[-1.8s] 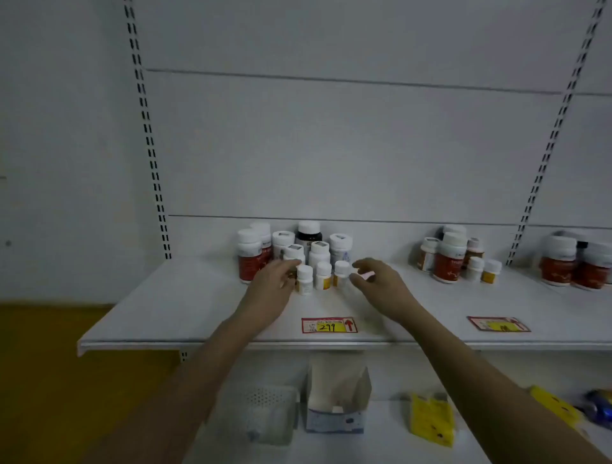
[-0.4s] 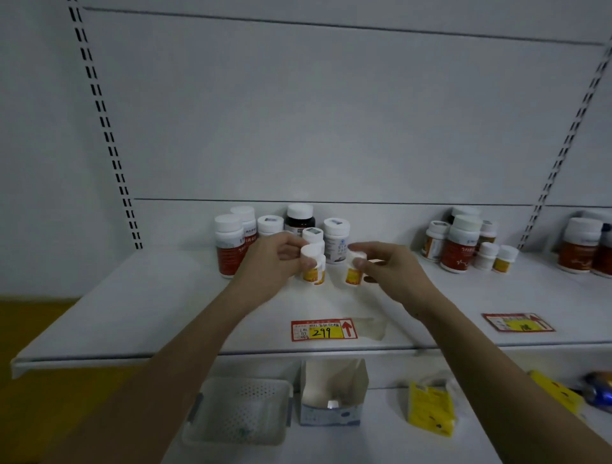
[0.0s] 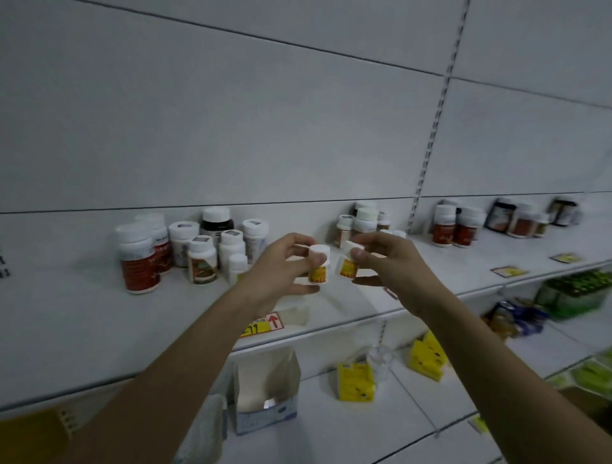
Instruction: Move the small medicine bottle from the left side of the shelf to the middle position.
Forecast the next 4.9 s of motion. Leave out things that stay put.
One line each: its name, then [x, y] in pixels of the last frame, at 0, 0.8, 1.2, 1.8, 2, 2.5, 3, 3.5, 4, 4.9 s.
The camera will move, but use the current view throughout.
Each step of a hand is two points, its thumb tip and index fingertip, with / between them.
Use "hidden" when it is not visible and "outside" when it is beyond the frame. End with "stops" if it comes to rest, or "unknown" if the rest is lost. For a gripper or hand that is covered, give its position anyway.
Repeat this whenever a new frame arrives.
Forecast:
small white bottle with yellow label: [318, 264] outside outside outside outside outside outside outside outside outside
small white bottle with yellow label: [350, 260] outside outside outside outside outside outside outside outside outside
left hand: [323, 257]/[318, 248] outside outside outside outside outside outside outside outside outside
right hand: [354, 252]/[350, 244] outside outside outside outside outside outside outside outside outside

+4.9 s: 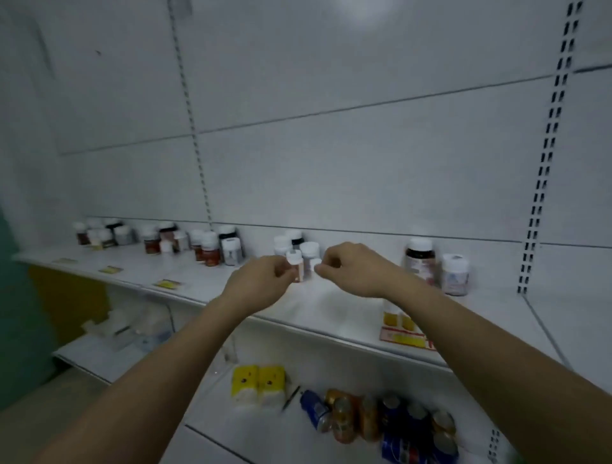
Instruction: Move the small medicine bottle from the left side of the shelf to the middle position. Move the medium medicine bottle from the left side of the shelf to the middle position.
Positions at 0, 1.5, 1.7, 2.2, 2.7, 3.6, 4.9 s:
medium white bottle with green and orange label: hidden [96, 239] [96, 239] [96, 239] [96, 239] [97, 239] [56, 227]
medium white bottle with green and orange label: hidden [107, 236] [107, 236] [107, 236] [107, 236] [106, 237] [58, 224]
left hand: [296, 268]/[292, 274] outside/[0, 248] outside/[4, 244] [21, 231]/[26, 232] [69, 231]/[75, 230] [94, 235]/[96, 226] [47, 220]/[60, 216]
right hand: [314, 264]/[326, 277] [30, 245]/[34, 248] [39, 239]/[43, 243] [55, 232]/[55, 235] [90, 227]/[88, 230] [104, 233]/[112, 229] [56, 215]/[63, 214]

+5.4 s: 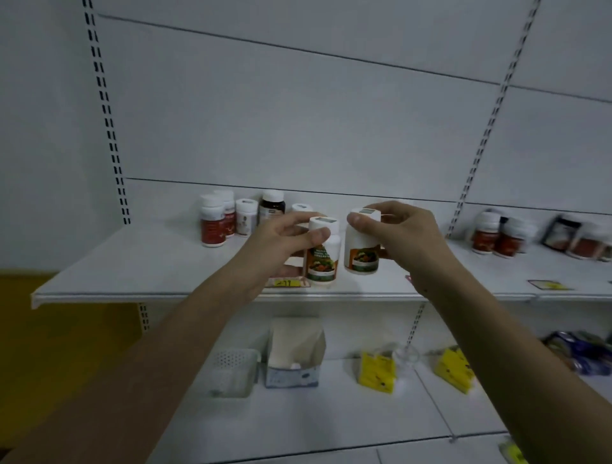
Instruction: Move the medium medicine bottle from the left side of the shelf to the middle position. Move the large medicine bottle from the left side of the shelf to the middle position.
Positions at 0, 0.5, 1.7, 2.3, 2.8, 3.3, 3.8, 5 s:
medium white bottle with green and orange label: [322, 251] [609, 298] outside outside outside outside outside outside
medium white bottle with green and orange label: [362, 241] outside outside outside outside outside outside outside
left hand: [326, 231]/[326, 216] [600, 272]/[582, 256] outside outside outside/[602, 244] outside/[611, 245] outside [548, 225]/[537, 232]
right hand: [352, 212]/[360, 208] outside outside outside outside outside outside [580, 215]/[577, 226]

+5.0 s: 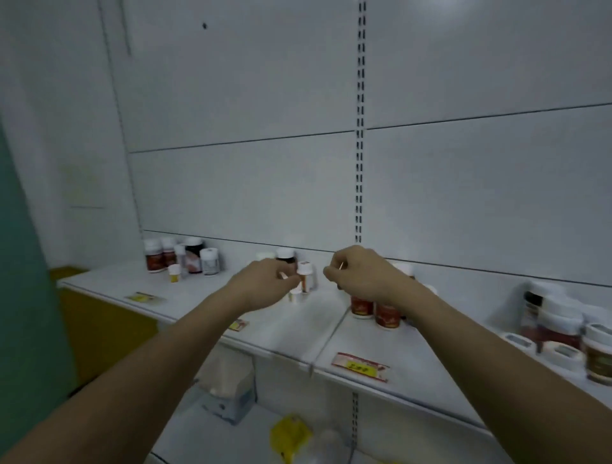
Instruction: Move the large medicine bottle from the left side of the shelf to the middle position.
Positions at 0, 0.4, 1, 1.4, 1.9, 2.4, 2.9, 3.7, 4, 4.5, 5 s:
large white bottle with red label: [154, 255] [154, 255] [154, 255] [154, 255] [152, 254] [148, 250] [146, 250] [77, 185] [82, 194] [134, 226] [197, 251]
large white bottle with red label: [169, 252] [169, 252] [169, 252] [169, 252] [169, 251] [166, 251] [162, 250] [97, 185] [97, 193] [150, 226] [204, 250]
left hand: [298, 277]/[296, 284] [113, 295]/[119, 296] [94, 271]/[98, 273] [122, 241]/[125, 242] [158, 244]/[162, 236] [152, 245]/[157, 239] [150, 245]/[157, 239] [83, 167]/[112, 166] [97, 172]/[122, 172] [145, 205]/[179, 211] [206, 238]/[230, 239]
right hand: [324, 268]/[333, 282] [125, 292]/[144, 302] [111, 273]/[118, 281] [154, 237]/[157, 242] [164, 238]/[173, 232] [163, 244]/[170, 240] [159, 244]/[168, 239] [95, 166]/[122, 164] [104, 171]/[123, 168] [159, 204]/[182, 202] [210, 235]/[234, 232]

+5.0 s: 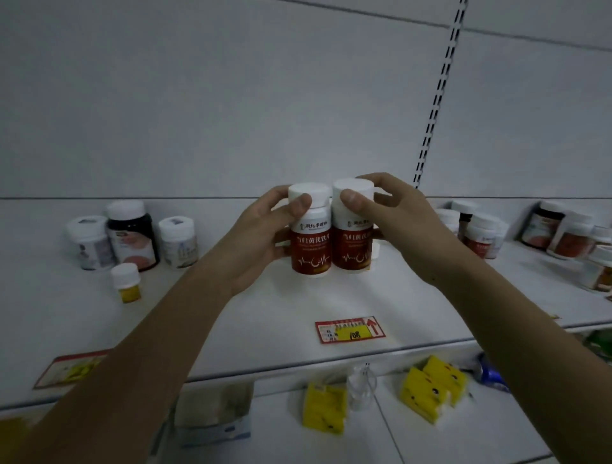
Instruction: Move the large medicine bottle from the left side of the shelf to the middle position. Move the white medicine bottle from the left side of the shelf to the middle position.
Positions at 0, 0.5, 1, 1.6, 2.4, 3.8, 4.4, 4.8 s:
large white bottle with red label: [311, 230] [328, 242] [483, 231] [496, 264] [497, 268] [494, 274] stops
large white bottle with red label: [353, 225] [363, 238] [520, 223] [534, 258] [535, 265] [526, 271] stops
left hand: [308, 199]/[312, 195] [327, 218]/[328, 210] [497, 208]/[478, 203] [507, 246]/[483, 236] [521, 288]/[488, 248] [462, 219]/[453, 214] [75, 330]/[74, 313] [73, 274]/[75, 264]
right hand: [348, 192]/[345, 181] [361, 212]/[352, 205] [531, 192]/[505, 190] [538, 237]/[519, 230] [549, 279]/[536, 250] [569, 194]/[553, 196] [179, 295]/[182, 307] [196, 219]/[198, 227]

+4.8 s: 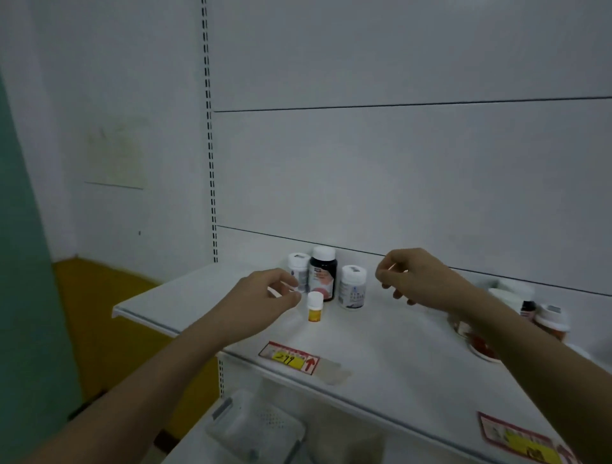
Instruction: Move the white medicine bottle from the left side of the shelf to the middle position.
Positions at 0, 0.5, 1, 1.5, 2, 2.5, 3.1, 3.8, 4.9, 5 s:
white bottle with grey and blue print: [298, 273] [298, 273] [290, 271] [293, 273] [297, 223] [424, 253] [570, 298] [527, 317] [507, 377] [510, 378]
white bottle with grey and blue print: [353, 287] [353, 287] [350, 288] [349, 289] [358, 238] [536, 261] outside [601, 334] [590, 386] [589, 387]
left hand: [300, 289]/[301, 284] [294, 254]/[302, 245] [294, 267]/[308, 255] [292, 270]/[301, 258] [295, 209]/[314, 203] [414, 203]/[445, 205] [562, 256]/[583, 256] [534, 303]/[533, 285] [513, 374]/[507, 345] [517, 377]/[508, 345]
right hand: [378, 272]/[378, 279] [347, 264]/[352, 257] [338, 275]/[352, 272] [341, 282]/[354, 270] [350, 210]/[358, 216] [564, 191]/[523, 195] outside outside/[589, 293] [602, 368]/[594, 348] [606, 372]/[593, 347]

